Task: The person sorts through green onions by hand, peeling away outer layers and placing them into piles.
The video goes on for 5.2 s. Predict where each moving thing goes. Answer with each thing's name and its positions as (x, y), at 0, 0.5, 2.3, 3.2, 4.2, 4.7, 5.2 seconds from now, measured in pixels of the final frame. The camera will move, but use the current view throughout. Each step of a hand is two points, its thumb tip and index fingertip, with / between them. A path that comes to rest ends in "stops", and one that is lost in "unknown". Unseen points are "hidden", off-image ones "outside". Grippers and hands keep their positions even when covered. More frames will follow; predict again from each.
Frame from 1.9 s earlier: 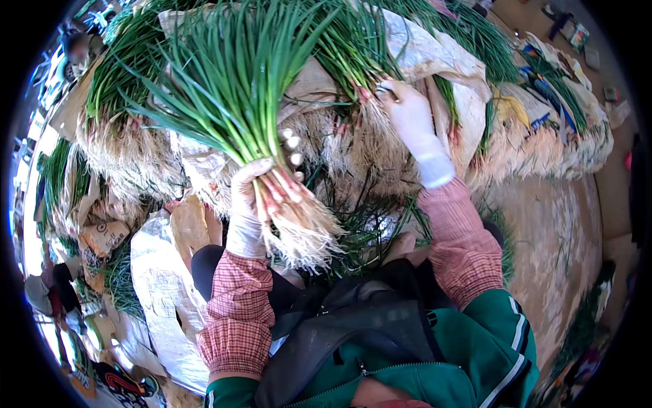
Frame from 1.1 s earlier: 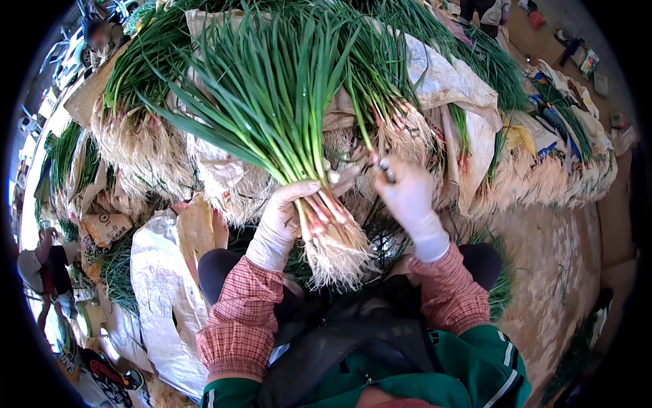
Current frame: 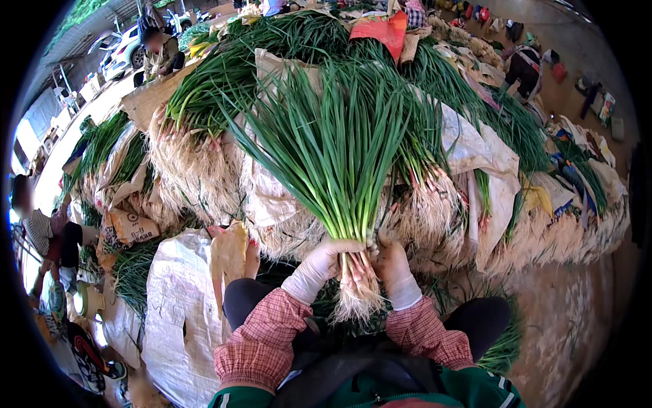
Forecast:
large bunch of green onions: (338, 194) (339, 196) (336, 204) (325, 201) (330, 205) (331, 204) (329, 214)
single green onion: hidden hidden hidden (409, 153) (367, 194) (373, 188) (383, 203)
left hand: (358, 243)/(370, 244) (352, 238)/(365, 238) (353, 239)/(368, 223) (332, 231)/(355, 206) (347, 239)/(359, 221) (345, 240)/(357, 222) (347, 247)/(363, 228)
right hand: (375, 232)/(367, 229) (378, 212)/(363, 214) (412, 191)/(414, 190) (426, 195)/(424, 193) (372, 221)/(364, 221) (374, 193)/(371, 192) (382, 212)/(379, 208)

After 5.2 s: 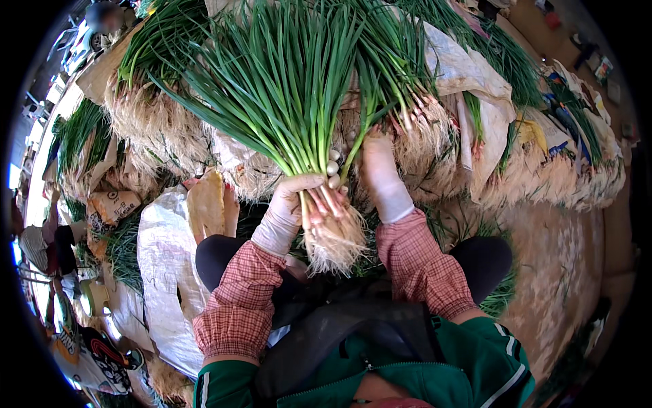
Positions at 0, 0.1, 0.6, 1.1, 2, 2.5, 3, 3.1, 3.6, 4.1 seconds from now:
large bunch of green onions: (298, 141) (297, 137) (291, 139) (311, 142) (291, 135) (315, 135) (316, 138) (310, 136) (305, 123) (312, 125)
single green onion: hidden hidden (381, 92) (355, 129) (350, 114) (365, 122) (366, 122) (364, 118) hidden hidden
left hand: (322, 176)/(340, 153) (313, 178)/(335, 151) (306, 181)/(334, 156) (332, 187)/(343, 166) (298, 179)/(329, 148) (327, 174)/(355, 157) (331, 181)/(353, 165) (320, 181)/(348, 165) (314, 165)/(342, 137) (323, 172)/(345, 147)
right hand: (364, 135)/(361, 131) (358, 155)/(360, 151) (398, 136)/(397, 137) (353, 150)/(352, 150) (343, 238)/(343, 233) (367, 193)/(362, 188) (371, 158)/(365, 156) (362, 183)/(358, 186) (401, 138)/(404, 134) (374, 140)/(366, 139)

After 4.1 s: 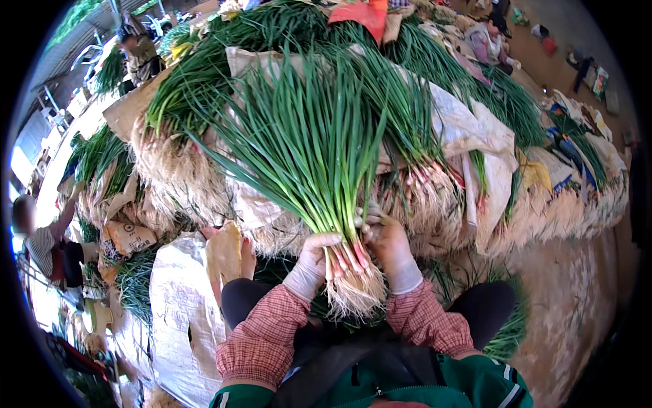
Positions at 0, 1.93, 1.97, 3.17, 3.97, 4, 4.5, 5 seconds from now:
large bunch of green onions: (326, 194) (310, 190) (312, 191) (326, 198) (322, 200) stops
left hand: (336, 237)/(356, 212) (319, 228)/(347, 200) (319, 230)/(348, 200) (345, 241)/(360, 230) (329, 235)/(360, 209) (328, 234)/(358, 209) (326, 230)/(357, 208) (333, 234)/(361, 215)
right hand: (382, 204)/(375, 203) (428, 184)/(425, 180) (437, 181)/(433, 176) (374, 195)/(377, 191) (402, 196)/(408, 191) (398, 206)/(403, 201) (404, 253)/(403, 249) (380, 249)/(377, 247)

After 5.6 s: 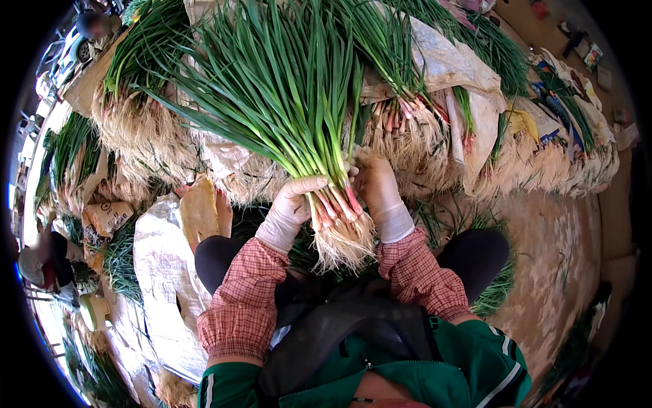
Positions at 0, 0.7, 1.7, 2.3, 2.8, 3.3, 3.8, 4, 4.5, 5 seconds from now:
large bunch of green onions: (304, 140) (290, 131) (300, 133) (301, 134) (302, 134) (278, 117) (290, 135) (294, 132) (287, 130) (287, 129)
single green onion: (356, 114) (346, 104) hidden hidden hidden hidden hidden hidden hidden hidden
left hand: (318, 179)/(342, 165) (289, 168)/(328, 144) (315, 167)/(335, 146) (317, 174)/(335, 159) (314, 178)/(331, 165) (286, 156)/(306, 129) (305, 170)/(323, 144) (308, 169)/(323, 143) (300, 168)/(320, 145) (293, 163)/(324, 136)
right hand: (359, 148)/(351, 150) (397, 135)/(392, 126) (384, 140)/(377, 137) (348, 149)/(346, 147) (415, 117)/(410, 114) (474, 92)/(462, 90) (348, 136)/(336, 147) (353, 135)/(343, 137) (355, 120)/(349, 125) (396, 113)/(397, 105)

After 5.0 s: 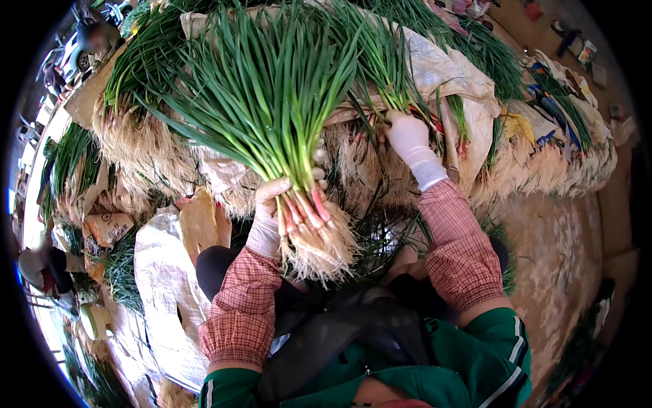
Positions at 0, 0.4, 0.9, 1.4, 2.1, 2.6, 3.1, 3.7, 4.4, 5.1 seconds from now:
large bunch of green onions: (279, 145) (289, 147) (290, 150) (279, 150) (284, 149) (285, 142) (285, 138) (285, 145) (287, 146) (302, 150)
single green onion: hidden hidden hidden hidden hidden hidden hidden (385, 92) (395, 74) hidden
left hand: (285, 178)/(316, 150) (301, 177)/(326, 156) (308, 186)/(328, 161) (289, 184)/(320, 148) (288, 185)/(319, 157) (295, 183)/(322, 143) (295, 172)/(320, 139) (292, 178)/(323, 152) (293, 177)/(327, 148) (311, 187)/(335, 170)
right hand: (387, 123)/(388, 115) (358, 173)/(353, 175) (367, 180)/(361, 186) (371, 185)/(363, 164) (350, 142)/(343, 146) (517, 245)/(521, 232) (403, 131)/(399, 124) (346, 136)/(334, 138) (422, 123)/(420, 124) (350, 146)/(346, 144)

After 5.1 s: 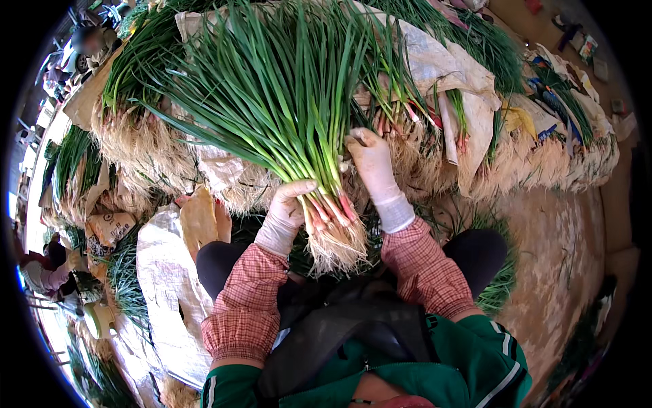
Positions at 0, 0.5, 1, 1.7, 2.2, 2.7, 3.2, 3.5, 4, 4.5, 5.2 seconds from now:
large bunch of green onions: (298, 146) (291, 149) (290, 142) (295, 145) (301, 143) (291, 141) (297, 145) (303, 149) (281, 146) (290, 136) (301, 148)
single green onion: hidden hidden hidden hidden (398, 86) (345, 115) (362, 118) (362, 124) (343, 112) hidden hidden
left hand: (308, 182)/(332, 165) (300, 180)/(329, 152) (291, 177)/(325, 150) (300, 180)/(331, 158) (302, 182)/(332, 160) (295, 177)/(331, 145) (315, 191)/(336, 174) (303, 192)/(337, 164) (274, 193)/(321, 156) (283, 172)/(317, 139) (300, 189)/(329, 176)
right hand: (348, 141)/(343, 139) (378, 166)/(367, 160) (406, 182)/(400, 179) (358, 157)/(351, 160) (407, 138)/(407, 135) (359, 179)/(352, 184) (360, 144)/(351, 145) (352, 162)/(347, 165) (350, 121)/(363, 98) (429, 143)/(432, 135) (352, 158)/(342, 155)

